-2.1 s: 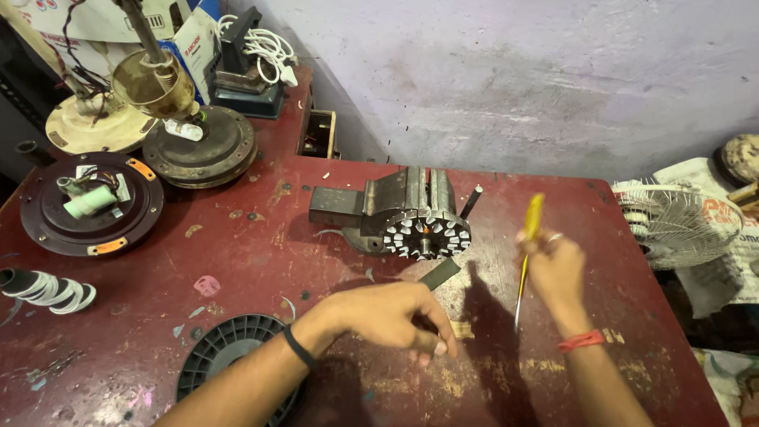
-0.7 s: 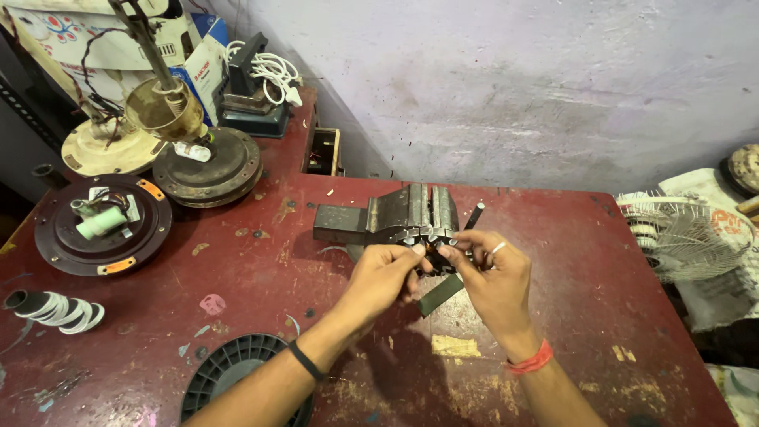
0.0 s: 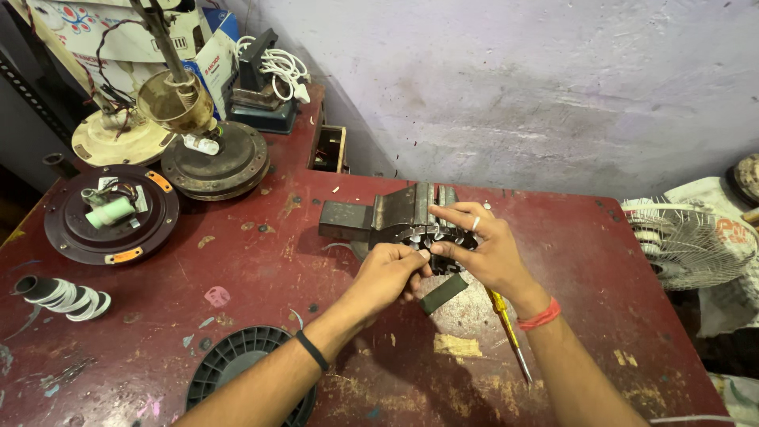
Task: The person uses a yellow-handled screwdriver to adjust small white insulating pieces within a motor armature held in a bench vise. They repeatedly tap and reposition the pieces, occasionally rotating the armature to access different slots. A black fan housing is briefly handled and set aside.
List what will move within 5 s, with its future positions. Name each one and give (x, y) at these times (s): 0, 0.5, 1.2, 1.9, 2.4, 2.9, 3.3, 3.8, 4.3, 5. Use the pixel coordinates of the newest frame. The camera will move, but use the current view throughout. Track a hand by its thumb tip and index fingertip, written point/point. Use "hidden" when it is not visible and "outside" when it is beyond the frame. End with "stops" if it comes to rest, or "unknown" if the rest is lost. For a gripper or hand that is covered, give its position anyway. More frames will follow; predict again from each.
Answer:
left hand: (425, 253)/(425, 277) (433, 263)/(431, 287) (434, 293)/(419, 315) (433, 309)/(416, 329) (419, 350)/(431, 363) (428, 358)/(443, 374) (419, 368)/(438, 383) (409, 386)/(426, 384) (437, 285)/(448, 302) (473, 320)/(457, 325)
right hand: (433, 252)/(431, 209) (432, 257)/(426, 212) (443, 254)/(440, 227) (442, 250)/(447, 235) (441, 256)/(450, 238) (491, 253)/(494, 240) (431, 306)/(428, 296) (434, 327)/(432, 318) (446, 359)/(444, 348) (455, 267)/(443, 255)

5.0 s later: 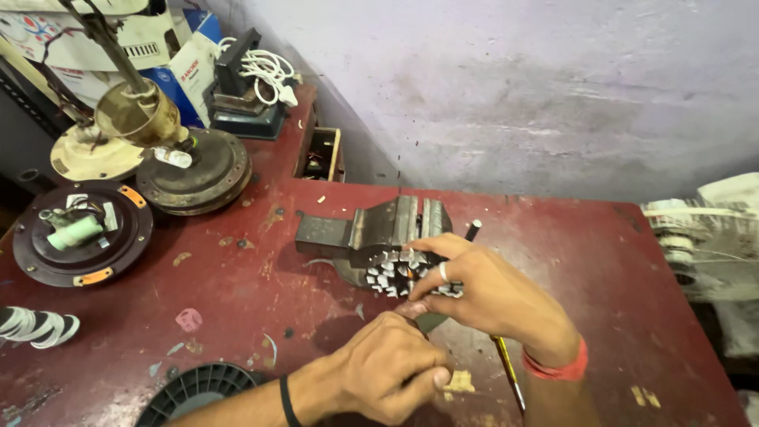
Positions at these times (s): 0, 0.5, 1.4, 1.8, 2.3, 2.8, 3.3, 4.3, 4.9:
left hand: (440, 378)/(424, 380) (397, 271)/(397, 288) (411, 283)/(416, 282) (401, 275)/(405, 288) (395, 270)/(387, 293) (410, 298)/(392, 316) (422, 326)/(397, 337) (419, 341)/(403, 350) (441, 350)/(416, 357)
right hand: (426, 308)/(412, 294) (423, 290)/(418, 281) (432, 247)/(426, 247) (428, 241)/(423, 234) (436, 252)/(416, 251) (433, 260)/(416, 254) (422, 292)/(416, 256) (410, 275)/(413, 243) (423, 307)/(419, 287)

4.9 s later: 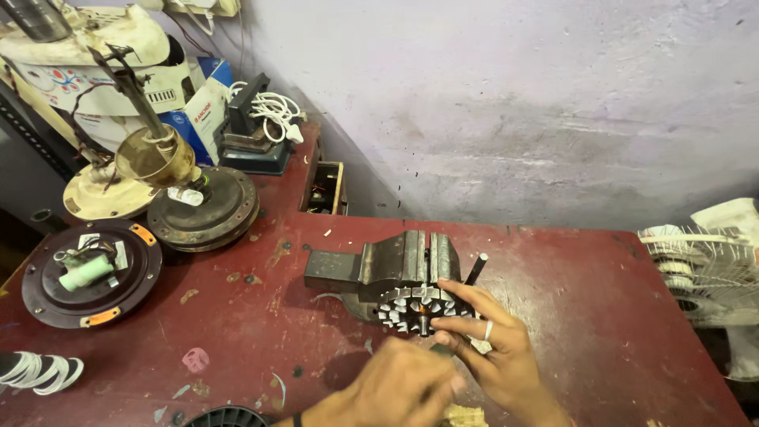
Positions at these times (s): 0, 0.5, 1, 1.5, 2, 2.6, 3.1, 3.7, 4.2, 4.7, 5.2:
left hand: (460, 384)/(434, 391) (419, 302)/(412, 319) (414, 302)/(412, 318) (422, 300)/(415, 315) (417, 302)/(415, 313) (419, 317)/(408, 337) (434, 354)/(418, 368) outside/(428, 426) outside/(430, 418) outside/(275, 396) outside/(231, 397)
right hand: (438, 339)/(433, 318) (438, 303)/(436, 290) (450, 297)/(448, 276) (444, 277)/(441, 274) (430, 262)/(427, 252) (431, 265)/(425, 251) (429, 323)/(432, 272) (429, 334)/(429, 317) (435, 357)/(429, 326) (440, 412)/(444, 406) outside

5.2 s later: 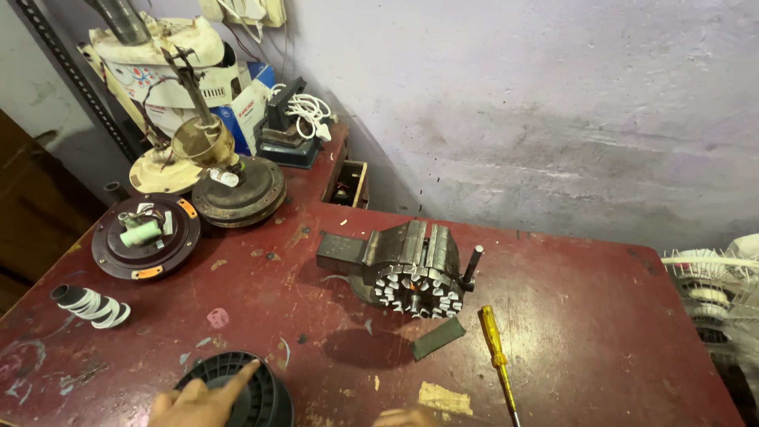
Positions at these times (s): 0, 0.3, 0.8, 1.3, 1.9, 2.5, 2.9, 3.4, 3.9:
black spool of copper wire: (232, 394) (215, 377) (176, 395) (245, 400) (218, 384) stops
left hand: (235, 423)/(245, 372) (166, 371)/(170, 329) (215, 395)/(161, 356) (293, 402)/(250, 376) (448, 341)/(428, 350) (421, 304)/(419, 320) (400, 276)/(400, 311) (401, 280)/(402, 312) (407, 283)/(407, 314)
right hand: outside (409, 423)/outside (464, 414)/outside outside (473, 392)/(473, 373) (432, 303)/(423, 289) (419, 297)/(429, 286) (421, 292)/(422, 263) (420, 292)/(415, 265)

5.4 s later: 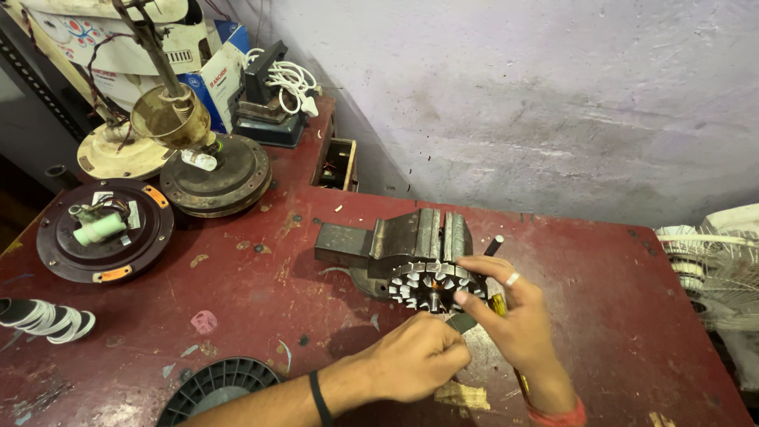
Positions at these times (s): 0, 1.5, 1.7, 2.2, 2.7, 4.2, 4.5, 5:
yellow-handled screwdriver: (502, 313) (574, 250) (543, 252) (479, 233) (458, 222) (503, 385) (507, 383) (487, 386)
left hand: (460, 354)/(436, 374) (435, 289)/(436, 253) (435, 292)/(438, 255) (434, 290)/(437, 255) (433, 291)/(442, 253) (444, 296)/(446, 251) (446, 298)/(446, 255) (445, 297)/(445, 258)
right hand: (460, 297)/(461, 265) (520, 272)/(531, 256) (488, 274)/(501, 258) (450, 267)/(462, 250) (441, 257)/(437, 250) (486, 359)/(487, 352) (488, 349)/(488, 342) (474, 347)/(474, 343)

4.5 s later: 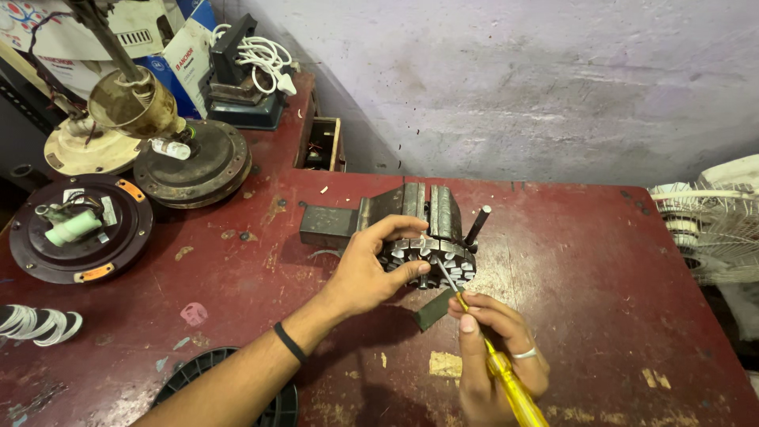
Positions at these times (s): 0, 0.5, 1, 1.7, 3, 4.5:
yellow-handled screwdriver: (491, 349) (472, 353) (475, 346) (565, 315) (481, 184) (531, 333)
left hand: (427, 269)/(425, 226) (426, 268)/(424, 229) (419, 265)/(422, 226) (410, 264)/(417, 222) (413, 269)/(422, 223) (398, 258)/(414, 234)
right hand: (469, 317)/(469, 310) (456, 316)/(456, 312) (458, 310)/(459, 307) (506, 261)/(508, 260) (437, 178)/(462, 217) (522, 338)/(540, 333)

